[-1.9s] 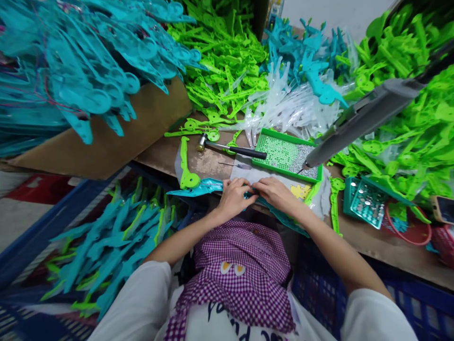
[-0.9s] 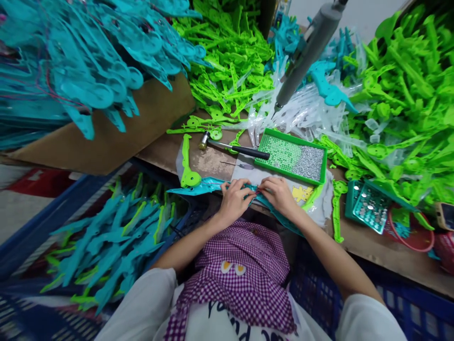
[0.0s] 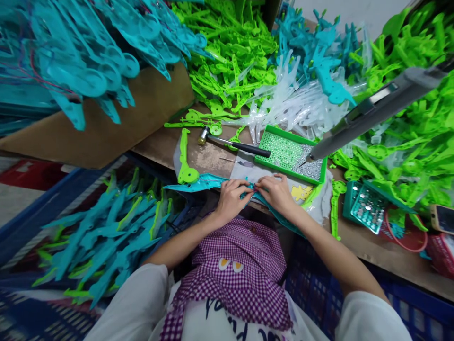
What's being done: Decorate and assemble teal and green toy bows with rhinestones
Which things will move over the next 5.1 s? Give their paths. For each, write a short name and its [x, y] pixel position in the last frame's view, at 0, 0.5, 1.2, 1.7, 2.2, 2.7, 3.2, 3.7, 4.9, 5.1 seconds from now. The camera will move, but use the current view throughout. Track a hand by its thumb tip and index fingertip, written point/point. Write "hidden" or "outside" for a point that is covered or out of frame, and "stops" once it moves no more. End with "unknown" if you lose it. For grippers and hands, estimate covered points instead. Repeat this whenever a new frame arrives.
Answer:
left hand: [253, 193]/[253, 194] [253, 193]/[253, 194] [252, 194]/[253, 194] [253, 194]/[257, 190] [256, 204]/[257, 192] [254, 204]/[258, 193] [256, 204]/[257, 192] [256, 203]/[256, 192] stops
right hand: [258, 187]/[256, 188] [258, 189]/[256, 190] [257, 188]/[256, 191] [260, 191]/[258, 190] [289, 189]/[285, 180] [280, 209]/[277, 204] [275, 215]/[274, 204] [264, 202]/[266, 197] [262, 200]/[263, 198] [263, 210]/[260, 199]

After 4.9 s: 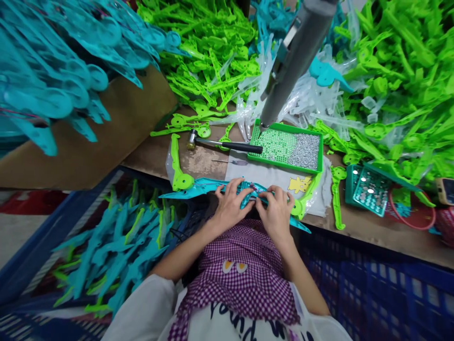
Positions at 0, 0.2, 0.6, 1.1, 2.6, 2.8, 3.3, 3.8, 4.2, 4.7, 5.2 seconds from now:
teal bow base with green limbs: [247, 189] [246, 188] [251, 188] [252, 189] [255, 191] [256, 189] [257, 189] [254, 189] [251, 188] stops
teal bow cover shell: [319, 69] [319, 69] [319, 69] [319, 69] [319, 69] [319, 69] [319, 69] [319, 69] [319, 69] [442, 10] [346, 81]
left hand: [251, 201]/[252, 191] [253, 200]/[254, 193] [257, 191]/[253, 196] [254, 190]/[252, 196] [254, 190]/[251, 196] [254, 190]/[251, 196] [254, 189]/[250, 195] [250, 197]/[251, 192] [247, 198]/[254, 191] stops
right hand: [259, 198]/[260, 196] [261, 208]/[257, 197] [267, 195]/[259, 190] [260, 188]/[261, 187] [284, 198]/[275, 188] [286, 202]/[279, 196] [285, 216]/[279, 202] [399, 135]/[390, 123] [329, 80]/[331, 65] [378, 90]/[364, 87] [341, 95]/[337, 74]

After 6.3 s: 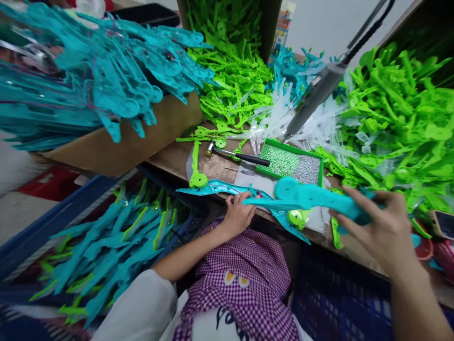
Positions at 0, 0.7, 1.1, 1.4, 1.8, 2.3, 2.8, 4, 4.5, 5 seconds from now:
teal bow base with green limbs: [245, 192] [244, 198] [244, 201] [242, 206] [246, 205] [243, 206] [245, 203] [262, 207] hidden hidden
teal bow cover shell: [333, 201] [246, 192] [246, 194] [245, 194] [245, 194] [241, 193] [243, 192] [245, 196] [250, 196] [251, 195]
left hand: [255, 207]/[259, 199] [251, 212]/[260, 202] [251, 216]/[252, 207] [231, 216]/[237, 207] [191, 182]/[194, 178] [193, 197]/[193, 187] [198, 191]/[195, 186] [241, 197]/[247, 183] stops
right hand: [336, 208]/[344, 185] [233, 191]/[239, 178] [234, 191]/[239, 179] [234, 195]/[241, 182] [235, 195]/[241, 183] [234, 193]/[240, 180] [235, 192]/[241, 180] [281, 204]/[278, 187] [297, 231]/[293, 208] [292, 233]/[294, 211]

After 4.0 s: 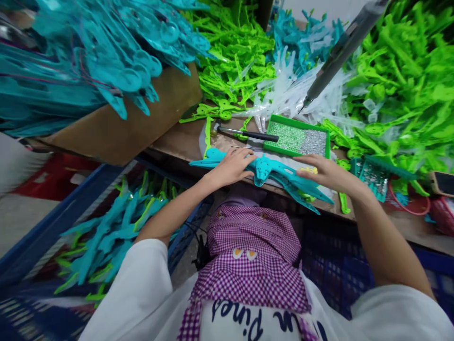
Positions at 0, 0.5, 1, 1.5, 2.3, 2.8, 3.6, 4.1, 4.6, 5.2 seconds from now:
right hand: [296, 174]/[290, 160] [310, 201]/[304, 180] [305, 203]/[306, 182] [319, 200]/[317, 188] [302, 207]/[300, 202] [306, 199]/[307, 197] [312, 208]/[314, 203] [262, 182]/[262, 166] [360, 163]/[356, 160] [347, 141]/[342, 141]

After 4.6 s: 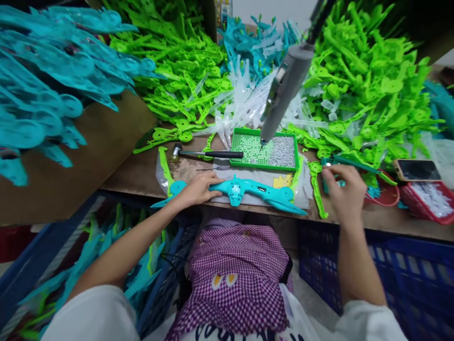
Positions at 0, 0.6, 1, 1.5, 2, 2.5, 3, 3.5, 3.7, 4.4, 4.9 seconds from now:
small teal plastic cap: hidden hidden hidden hidden hidden [335, 202] [373, 208] [401, 212] [395, 203] [350, 202] [278, 145]
right hand: [323, 173]/[320, 168] [309, 149]/[305, 149] [395, 175]/[393, 175] [375, 189]/[378, 188] [385, 184]/[388, 182] [338, 205]/[334, 201] [400, 209]/[400, 203] [397, 214]/[403, 205] [391, 207]/[392, 199] [350, 203]/[348, 203] [283, 154]/[281, 143]

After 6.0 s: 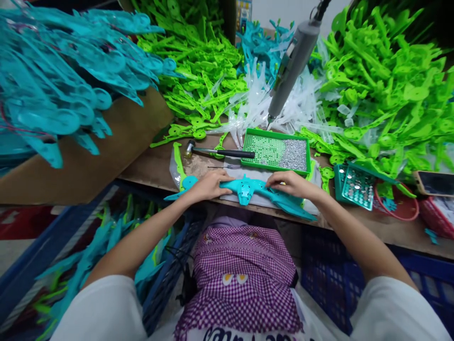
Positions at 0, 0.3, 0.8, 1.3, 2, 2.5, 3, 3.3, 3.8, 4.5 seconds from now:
gray electric screwdriver: [292, 68] [292, 68] [292, 68] [292, 68] [302, 108] [300, 115] [324, 124] [300, 144] [282, 153] [301, 112]
right hand: [270, 187]/[264, 189] [267, 188]/[264, 193] [268, 187]/[266, 190] [269, 187]/[270, 183] [285, 117]/[280, 122] [286, 122]/[280, 128] [309, 137]/[290, 139] [285, 159]/[272, 157] [267, 167]/[264, 166] [288, 120]/[277, 127]

